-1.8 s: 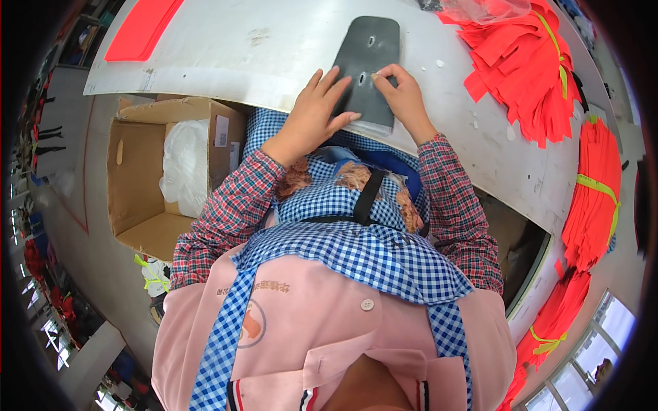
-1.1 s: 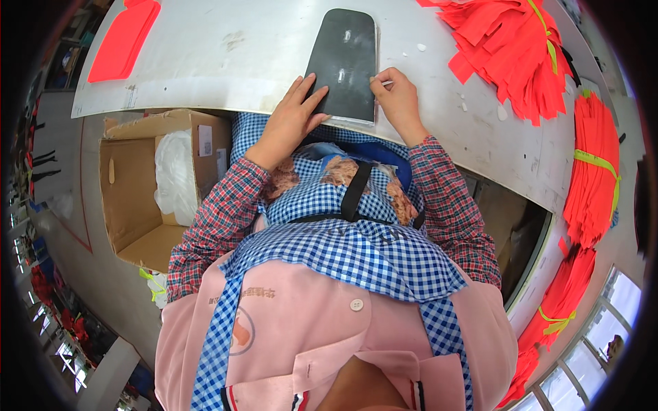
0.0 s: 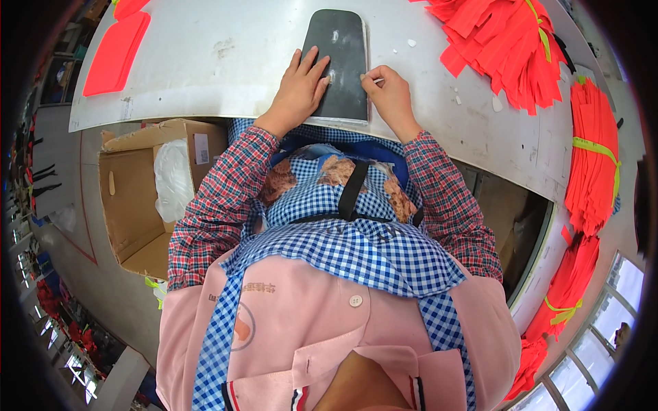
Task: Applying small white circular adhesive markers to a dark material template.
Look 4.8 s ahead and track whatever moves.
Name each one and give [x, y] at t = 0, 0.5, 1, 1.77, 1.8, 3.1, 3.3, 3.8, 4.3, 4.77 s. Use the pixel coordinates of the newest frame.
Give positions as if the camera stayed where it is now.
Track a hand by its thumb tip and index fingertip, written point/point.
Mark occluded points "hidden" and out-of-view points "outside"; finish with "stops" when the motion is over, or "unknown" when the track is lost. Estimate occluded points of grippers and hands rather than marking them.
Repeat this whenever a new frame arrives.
small white chalk piece: [363, 77] [343, 73] [335, 72] [338, 73] [338, 73] [341, 49] [343, 34] [342, 34] [357, 48] [337, 73]
right hand: [364, 79]/[368, 83] [345, 75]/[349, 76] [339, 73]/[344, 74] [339, 74]/[345, 75] [339, 74]/[345, 75] [341, 54]/[347, 56] [342, 32]/[351, 34] [342, 32]/[350, 35] [359, 47]/[365, 50] [342, 76]/[345, 75]

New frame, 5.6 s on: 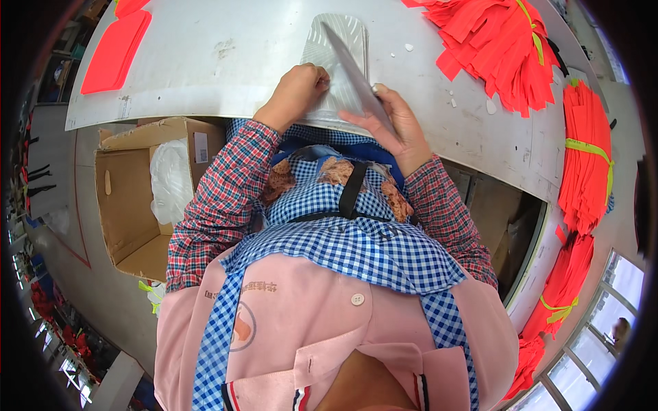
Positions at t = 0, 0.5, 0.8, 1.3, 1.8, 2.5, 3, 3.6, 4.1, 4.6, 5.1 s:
dark template with two slots: [357, 78] [349, 78] [351, 77] [357, 78] [362, 75] [366, 77] [348, 70] [334, 68] stops
small white chalk piece: [374, 88] [364, 90] [369, 83] [370, 86] [374, 87] [379, 87] [360, 73] [357, 69] [362, 70] stops
translucent ribbed sheet: [335, 64] [325, 54] [324, 47] [326, 47] [102, 139] [188, 177] hidden hidden hidden hidden hidden
left hand: [323, 85]/[323, 79] [320, 83]/[322, 81] [323, 85]/[320, 81] [314, 94]/[315, 83] [106, 182]/[102, 175] [202, 195]/[194, 190] [250, 85]/[242, 64] [320, 119]/[319, 92] [323, 119]/[320, 93] [323, 115]/[317, 89] [324, 82]/[318, 62]
right hand: [381, 86]/[370, 86] [369, 88]/[354, 87] [374, 83]/[362, 83] [377, 87]/[368, 87] [378, 89]/[371, 88] [380, 88]/[370, 86] [364, 72]/[363, 76] [356, 70]/[362, 72] [363, 71]/[368, 74] stops

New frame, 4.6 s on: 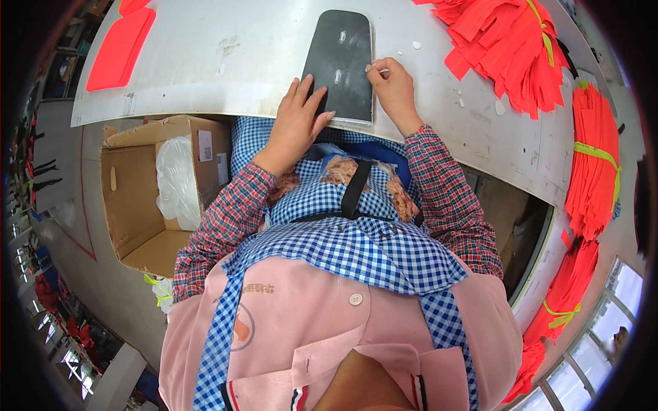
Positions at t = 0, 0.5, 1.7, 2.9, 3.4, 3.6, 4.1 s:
small white chalk piece: [368, 68] [368, 65] hidden [346, 40] [345, 41] [353, 35] [359, 45]
left hand: [328, 113]/[322, 87] [329, 80]/[323, 59] unknown
right hand: [369, 69]/[374, 73] [368, 66]/[372, 68] [342, 71]/[348, 73] [346, 33]/[354, 35] [344, 37]/[354, 38] [354, 37]/[361, 39] [361, 46]/[366, 48]

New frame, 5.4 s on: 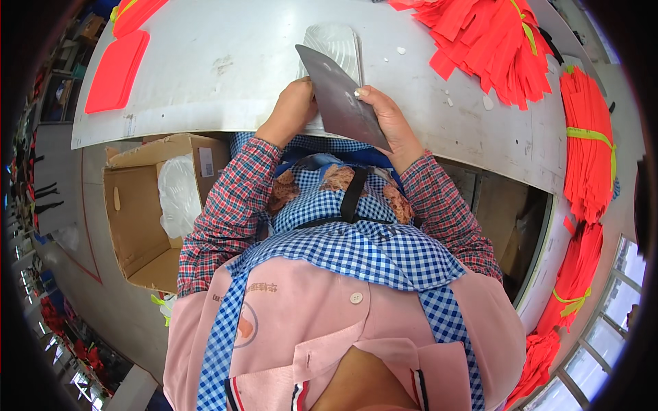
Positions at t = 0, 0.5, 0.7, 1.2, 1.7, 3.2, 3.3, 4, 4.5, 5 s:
dark template with two slots: [341, 100] [352, 89] [353, 90] [352, 93] [356, 91] [408, 104] [402, 92] [384, 85] [366, 103] [346, 105]
small white chalk piece: [358, 92] [369, 92] [368, 92] [367, 95] [371, 96] hidden hidden hidden [380, 109] [359, 107]
translucent ribbed sheet: [331, 49] [319, 60] [318, 60] [113, 127] [180, 191] hidden hidden hidden hidden hidden
left hand: [321, 98]/[323, 93] [340, 124]/[339, 102] [329, 108]/[327, 101] [97, 170]/[99, 163] [196, 206]/[192, 209] [390, 76]/[397, 93] [571, 250]/[554, 279] [611, 331]/[573, 394] [294, 112]/[287, 97] [296, 110]/[294, 96]
right hand: [362, 92]/[354, 95] [374, 92]/[367, 93] [373, 93]/[369, 95] [374, 96]/[369, 96] [374, 96]/[368, 97] [420, 103]/[409, 98] [420, 96]/[410, 95] [404, 90]/[398, 91] [382, 107]/[381, 110] [365, 107]/[363, 110]

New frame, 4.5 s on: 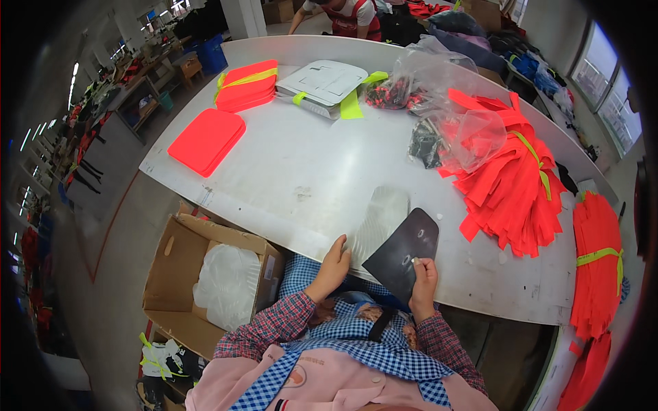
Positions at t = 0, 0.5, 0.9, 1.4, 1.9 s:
dark template with two slots: [405, 255] [389, 254] [398, 230] [385, 228] [382, 229]
small white chalk piece: [414, 261] [399, 258] [406, 236] [393, 233] [401, 234]
left hand: [349, 250]/[345, 236] [351, 249]/[351, 237] [338, 236]/[340, 227] [358, 266]/[362, 247] [351, 261]/[359, 245]
right hand: [416, 259]/[415, 262] [403, 258]/[402, 261] [408, 237]/[409, 240] [395, 234]/[398, 235] [402, 235]/[406, 236]

